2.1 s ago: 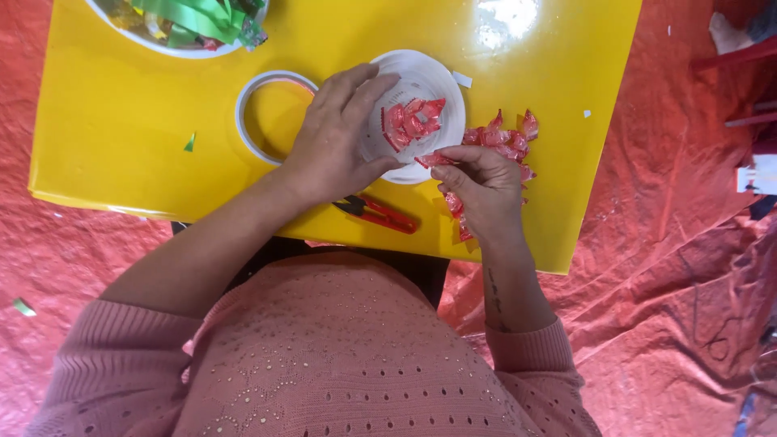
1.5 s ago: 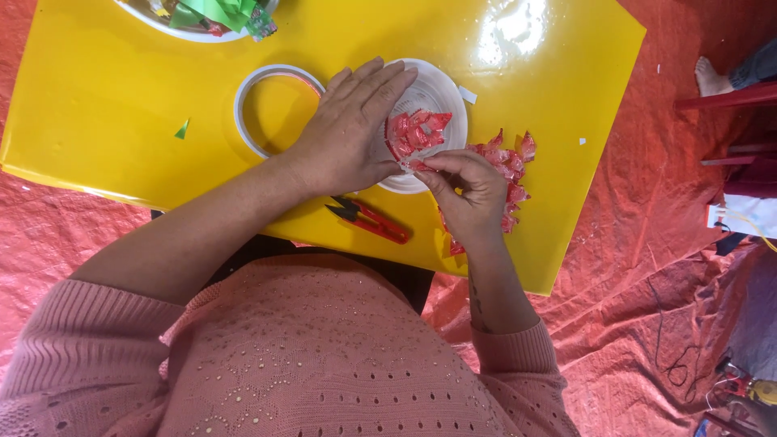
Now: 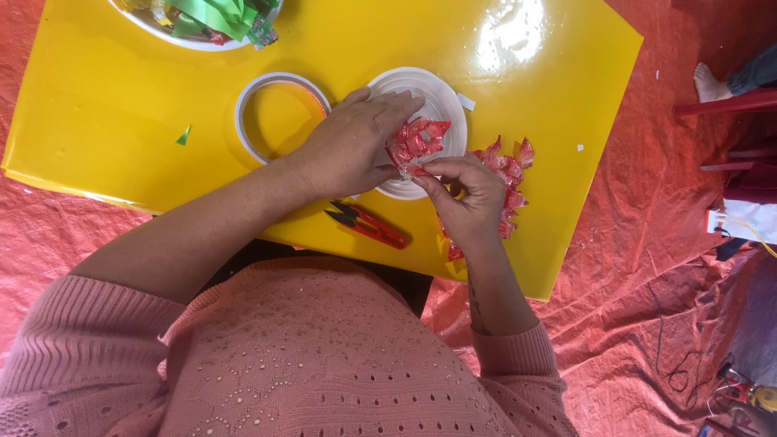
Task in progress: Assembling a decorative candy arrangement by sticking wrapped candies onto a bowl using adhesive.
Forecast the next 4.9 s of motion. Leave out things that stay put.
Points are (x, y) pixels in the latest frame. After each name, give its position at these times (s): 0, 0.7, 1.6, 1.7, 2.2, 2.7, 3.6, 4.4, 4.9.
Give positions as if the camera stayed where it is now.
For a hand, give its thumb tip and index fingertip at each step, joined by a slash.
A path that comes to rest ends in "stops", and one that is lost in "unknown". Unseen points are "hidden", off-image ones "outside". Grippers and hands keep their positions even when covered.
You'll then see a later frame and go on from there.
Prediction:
right hand: (419, 175)/(423, 168) (418, 172)/(423, 165) (428, 173)/(433, 163) (433, 173)/(441, 165) (424, 167)/(431, 162) (423, 167)/(427, 161) (429, 170)/(430, 168) stops

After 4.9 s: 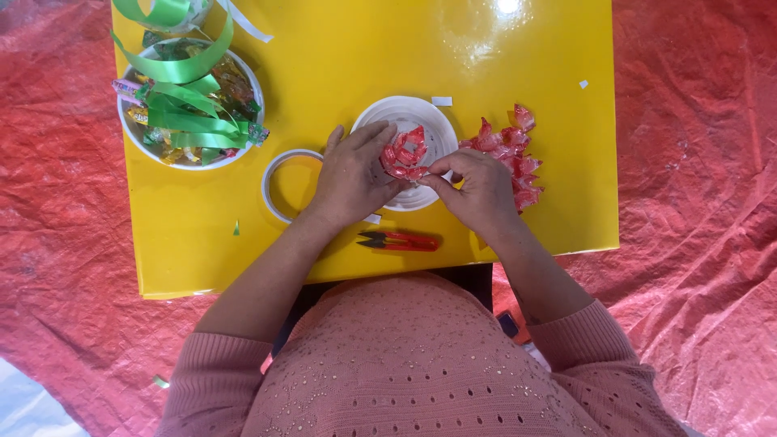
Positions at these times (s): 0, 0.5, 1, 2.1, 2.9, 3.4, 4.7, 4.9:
left hand: (409, 182)/(395, 130) (403, 184)/(394, 133) (406, 181)/(395, 134) (407, 194)/(392, 138) (396, 189)/(385, 152) (382, 181)/(376, 157) (319, 226)/(314, 223) (289, 239)/(285, 239)
right hand: (430, 177)/(428, 173) (425, 177)/(431, 169) (425, 170)/(429, 168) (431, 178)/(434, 118) (425, 180)/(425, 115) (423, 182)/(432, 118) (482, 242)/(496, 219) (491, 257)/(504, 239)

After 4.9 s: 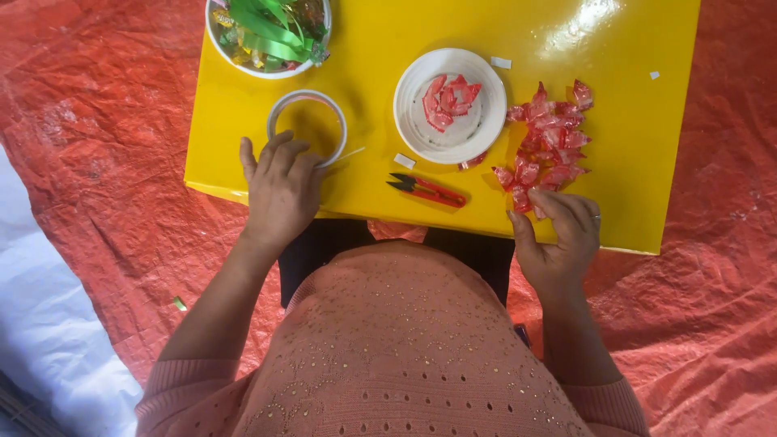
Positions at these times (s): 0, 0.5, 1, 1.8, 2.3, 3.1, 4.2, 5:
small white tape piece: (500, 62) (500, 62) (500, 62) (500, 62) (500, 62) (516, 59) stops
left hand: (322, 165)/(318, 162) (349, 175)/(343, 164) (405, 164)/(401, 166) (364, 126)/(365, 128) (238, 27)/(249, 26) (260, 29)/(282, 6) (225, 112)/(226, 101) (376, 178)/(377, 173)
right hand: (513, 214)/(530, 195) (501, 230)/(516, 212) (501, 232)/(520, 215) (536, 228)/(551, 217) (512, 63)/(512, 77) (534, 53)/(526, 47) (567, 145)/(580, 125) (506, 175)/(524, 152)

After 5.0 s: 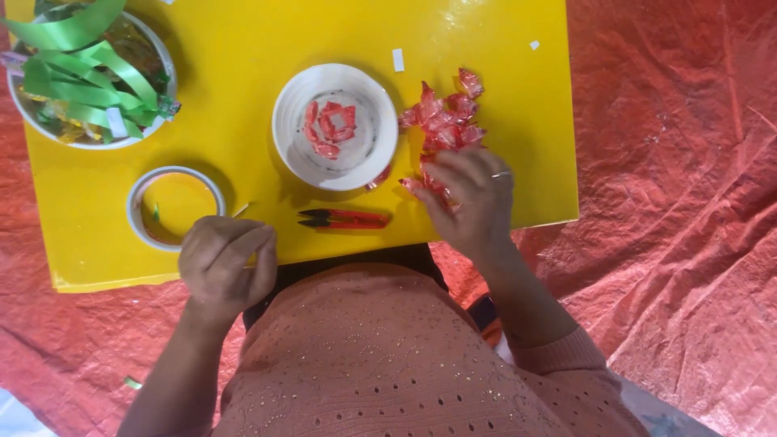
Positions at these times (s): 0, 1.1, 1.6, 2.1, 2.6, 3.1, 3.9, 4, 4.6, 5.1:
red wrapped candy: (379, 178) (379, 178) (379, 178) (379, 178) (379, 178) (379, 178) (379, 178) (379, 178) (369, 186) (369, 193)
left hand: (271, 235)/(271, 229) (259, 233)/(257, 233) (342, 210)/(346, 204) (340, 204)/(339, 202) (328, 209)/(331, 202) (326, 207)/(322, 205) (336, 212)/(334, 198) (336, 213)/(334, 199) (337, 202)/(333, 190) (338, 199)/(334, 189)
right hand: (414, 189)/(424, 164) (389, 184)/(397, 142) (389, 187)/(390, 155) (380, 193)/(382, 163) (377, 196)/(379, 171) (376, 195)/(374, 174) (367, 190)/(365, 166) (368, 192)/(364, 168) (372, 199)/(377, 188) (366, 206)/(365, 195)

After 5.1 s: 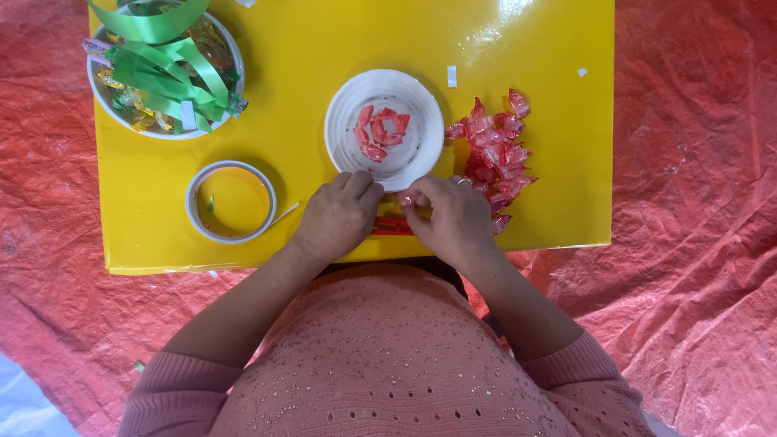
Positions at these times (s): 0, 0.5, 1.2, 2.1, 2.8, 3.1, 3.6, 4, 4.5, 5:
red wrapped candy: (410, 200) (412, 201) (403, 214) (411, 235) (433, 181) (409, 160) (398, 162) (405, 156) (401, 161) (395, 159)
left hand: (379, 203)/(376, 193) (380, 206)/(377, 194) (381, 205)/(385, 189) (411, 238)/(412, 233) (351, 176)/(336, 138) (366, 166)/(360, 97) (366, 162)/(364, 96) (361, 166)/(360, 93) (369, 162)/(369, 93) (369, 159)/(368, 94)
right hand: (409, 213)/(411, 202) (414, 212)/(404, 202) (401, 224)/(395, 210) (410, 252)/(410, 226) (423, 189)/(427, 173) (405, 160)/(402, 150) (401, 162)/(400, 152) (404, 157)/(404, 147) (402, 159)/(400, 151) (399, 155)/(397, 150)

